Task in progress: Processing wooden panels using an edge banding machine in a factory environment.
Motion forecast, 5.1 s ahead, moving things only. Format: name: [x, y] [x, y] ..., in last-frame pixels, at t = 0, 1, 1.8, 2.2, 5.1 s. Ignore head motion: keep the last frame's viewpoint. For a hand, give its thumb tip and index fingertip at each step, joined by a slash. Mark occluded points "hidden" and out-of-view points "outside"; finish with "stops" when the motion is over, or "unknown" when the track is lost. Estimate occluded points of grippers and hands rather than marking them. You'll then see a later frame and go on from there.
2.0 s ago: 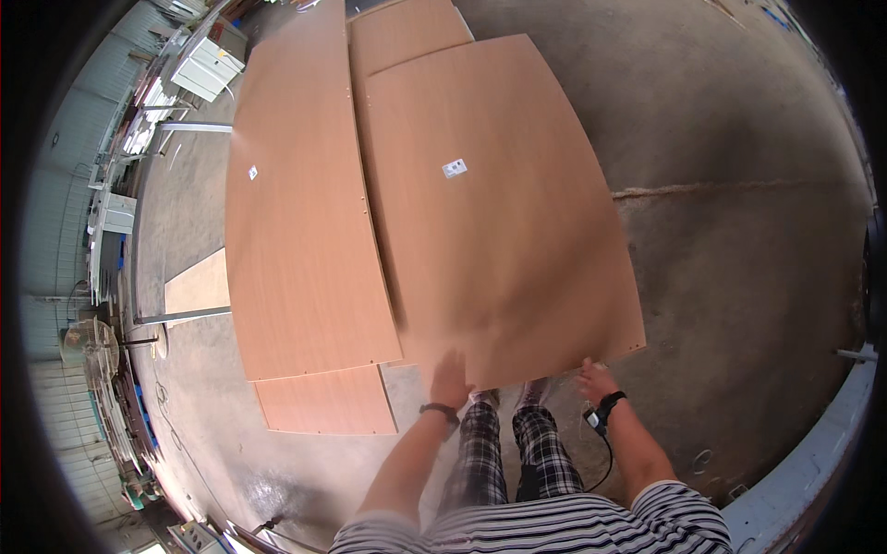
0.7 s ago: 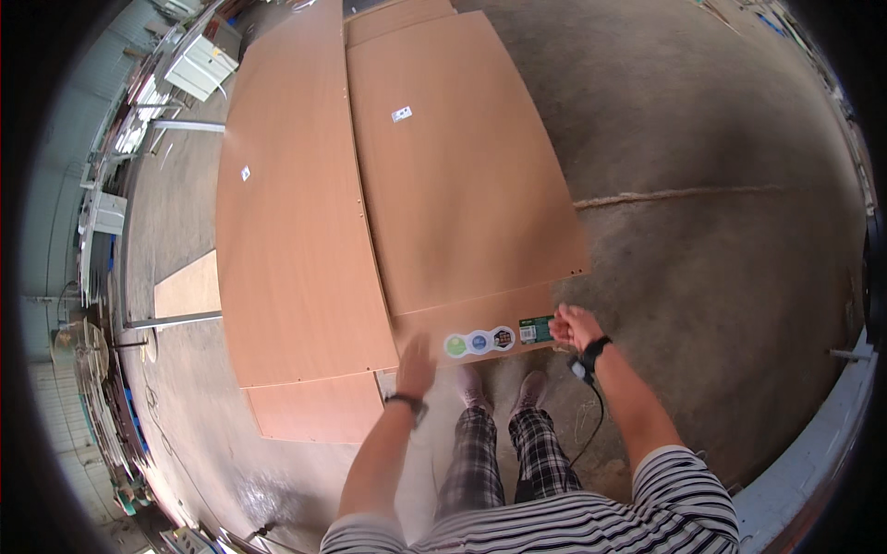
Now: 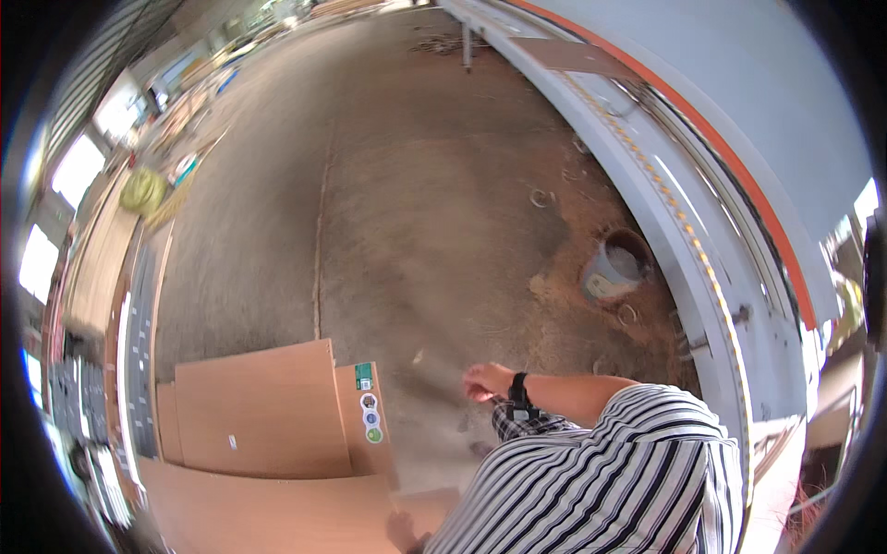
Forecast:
left hand: [417, 526]/[410, 520] [519, 502]/[520, 497] unknown
right hand: [461, 382]/[461, 386] [671, 505]/[668, 505] outside outside unknown

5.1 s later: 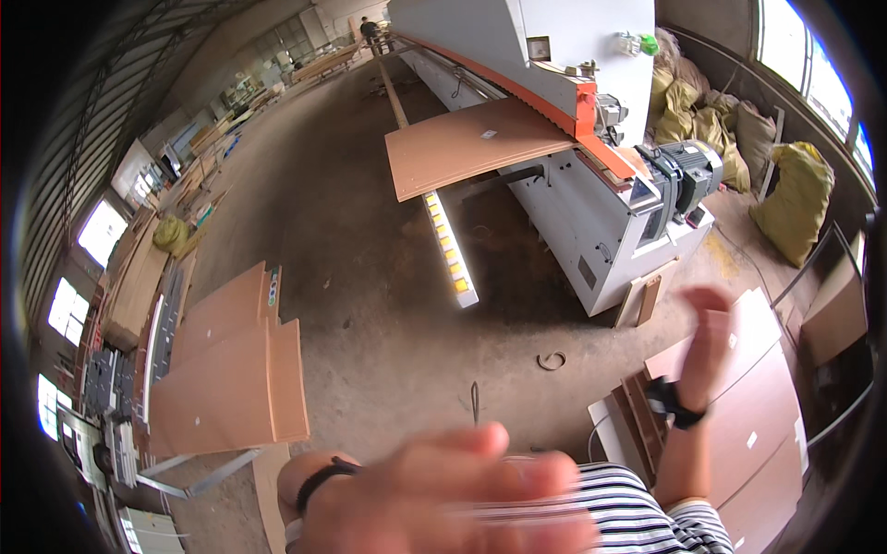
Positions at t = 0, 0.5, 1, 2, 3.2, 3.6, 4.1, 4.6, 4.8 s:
wide wooden panel with drilled holes: [471, 145] [471, 145] [506, 181] [592, 264] [700, 462] [719, 511] [752, 544] [757, 518] [757, 518]
left hand: outside/[351, 497] [384, 274]/[392, 262] [409, 254]/[419, 265] [460, 258]/[459, 247] [643, 387]/[634, 392] [688, 436]/[675, 445] [734, 492]/[719, 499] [695, 511]/[689, 511] [633, 464]/[626, 469]
right hand: [713, 310]/[706, 286] [554, 387]/[552, 388] [523, 351]/[519, 357] [605, 399]/[598, 395] outside outside unknown

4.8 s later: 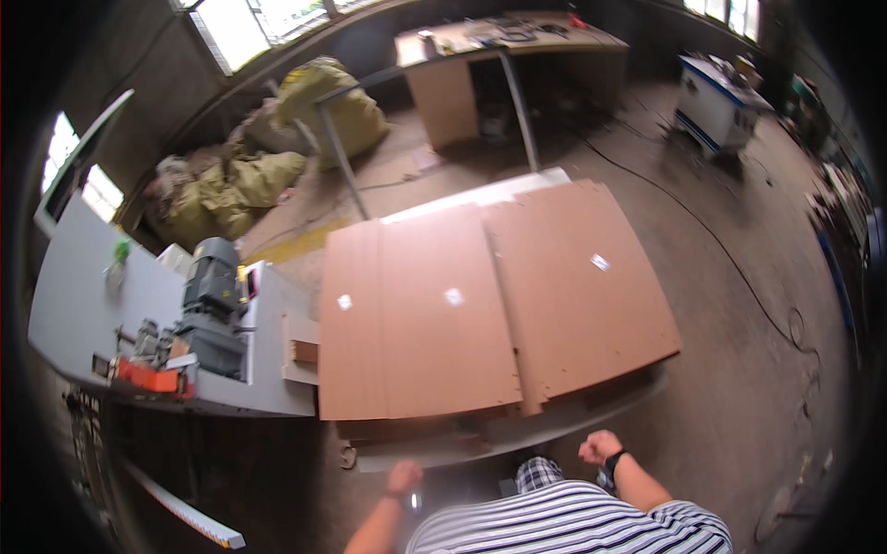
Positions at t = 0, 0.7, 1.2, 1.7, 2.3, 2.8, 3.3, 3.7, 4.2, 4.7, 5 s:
left hand: [413, 461]/[417, 469] outside outside outside outside outside outside outside outside outside outside
right hand: [588, 440]/[587, 442] [401, 466]/[404, 466] [397, 463]/[402, 459] [375, 458]/[381, 453] [370, 478]/[375, 473] [358, 480]/[367, 476] [369, 479]/[373, 474] [371, 475]/[377, 470] [374, 466]/[379, 463] [364, 472]/[371, 469] [367, 467]/[372, 465]

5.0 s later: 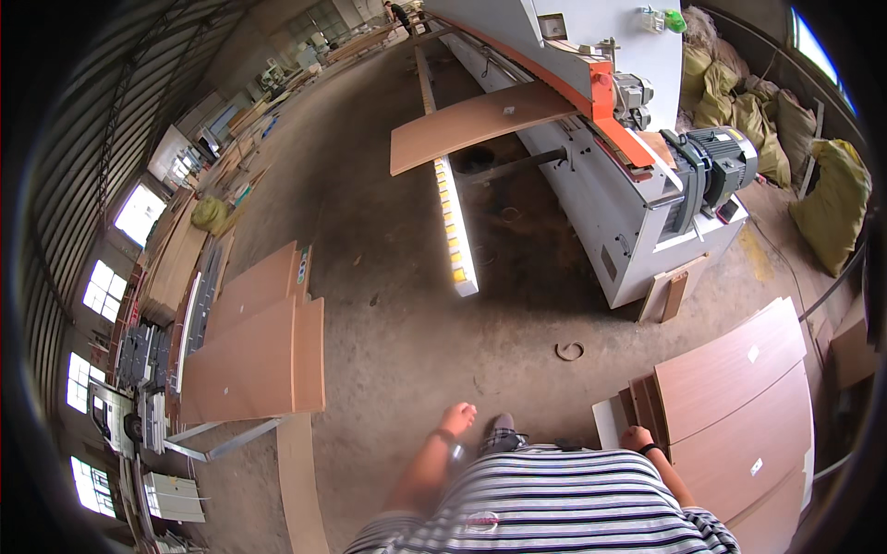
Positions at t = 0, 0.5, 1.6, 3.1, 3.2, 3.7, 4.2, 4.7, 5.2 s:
narrow wooden panel with white label: [475, 122] [475, 122] [545, 198] [743, 374] [743, 374] [725, 374] stops
left hand: [473, 404]/[474, 410] [413, 281]/[417, 286] [411, 277]/[424, 289] [664, 427]/[666, 428] [668, 427]/[670, 429] [574, 344]/[574, 346] [451, 389]/[451, 386] [467, 378]/[468, 376] [489, 372]/[486, 378]
right hand: [622, 433]/[625, 436] [597, 420]/[600, 423] [544, 248]/[545, 245] [686, 453]/[687, 443] [689, 453]/[690, 443] [631, 483]/[633, 486] [639, 425]/[640, 427] [606, 411]/[612, 410] [626, 427]/[631, 426]

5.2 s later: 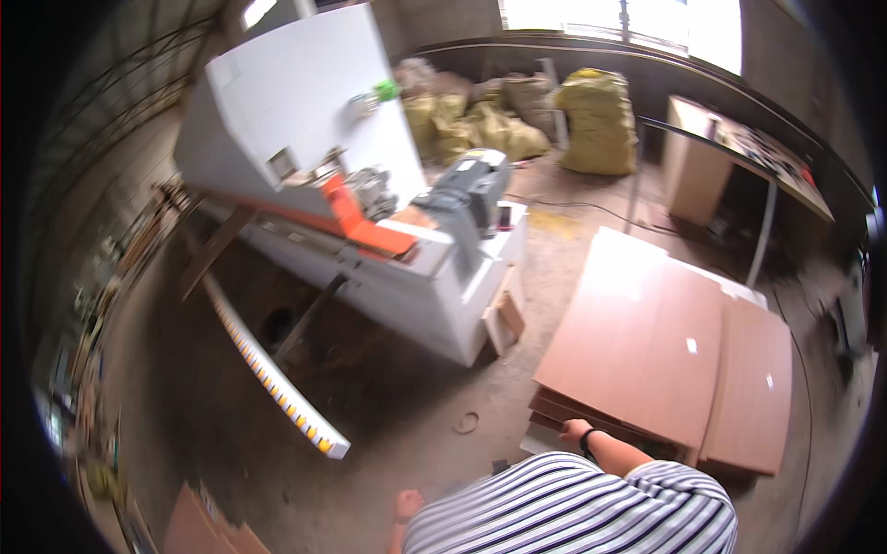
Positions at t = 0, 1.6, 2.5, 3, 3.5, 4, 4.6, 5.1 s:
narrow wooden panel with white label: [218, 247] [218, 247] [218, 247] [218, 247] [218, 247] [298, 327] [346, 347] [422, 373]
left hand: [419, 488]/[420, 494] [434, 483]/[435, 490] [413, 499]/[419, 507] [400, 498]/[407, 506] [306, 478]/[315, 480] [250, 435]/[263, 438] [305, 472]/[314, 469] [322, 499]/[323, 491]
right hand: [563, 435]/[567, 430] [567, 445]/[570, 442] [552, 443]/[557, 442] [551, 442]/[556, 441] [539, 450]/[544, 451] [522, 466]/[527, 463] [413, 373]/[410, 373] [457, 425]/[457, 407]

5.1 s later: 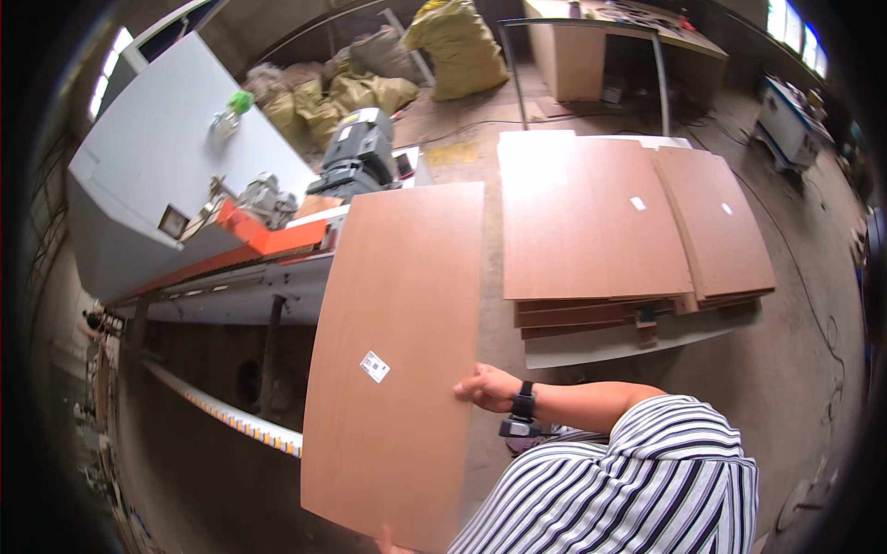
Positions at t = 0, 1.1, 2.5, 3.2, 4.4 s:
narrow wooden panel with white label: [398, 353] [630, 212] stops
left hand: [386, 528]/[382, 519] [616, 295]/[615, 295] [484, 415]/[485, 415] [465, 497]/[467, 496] [413, 370]/[411, 370]
right hand: [460, 384]/[449, 367] [664, 299]/[659, 290] [618, 328]/[615, 318] [550, 357]/[548, 355] [480, 433]/[469, 435]

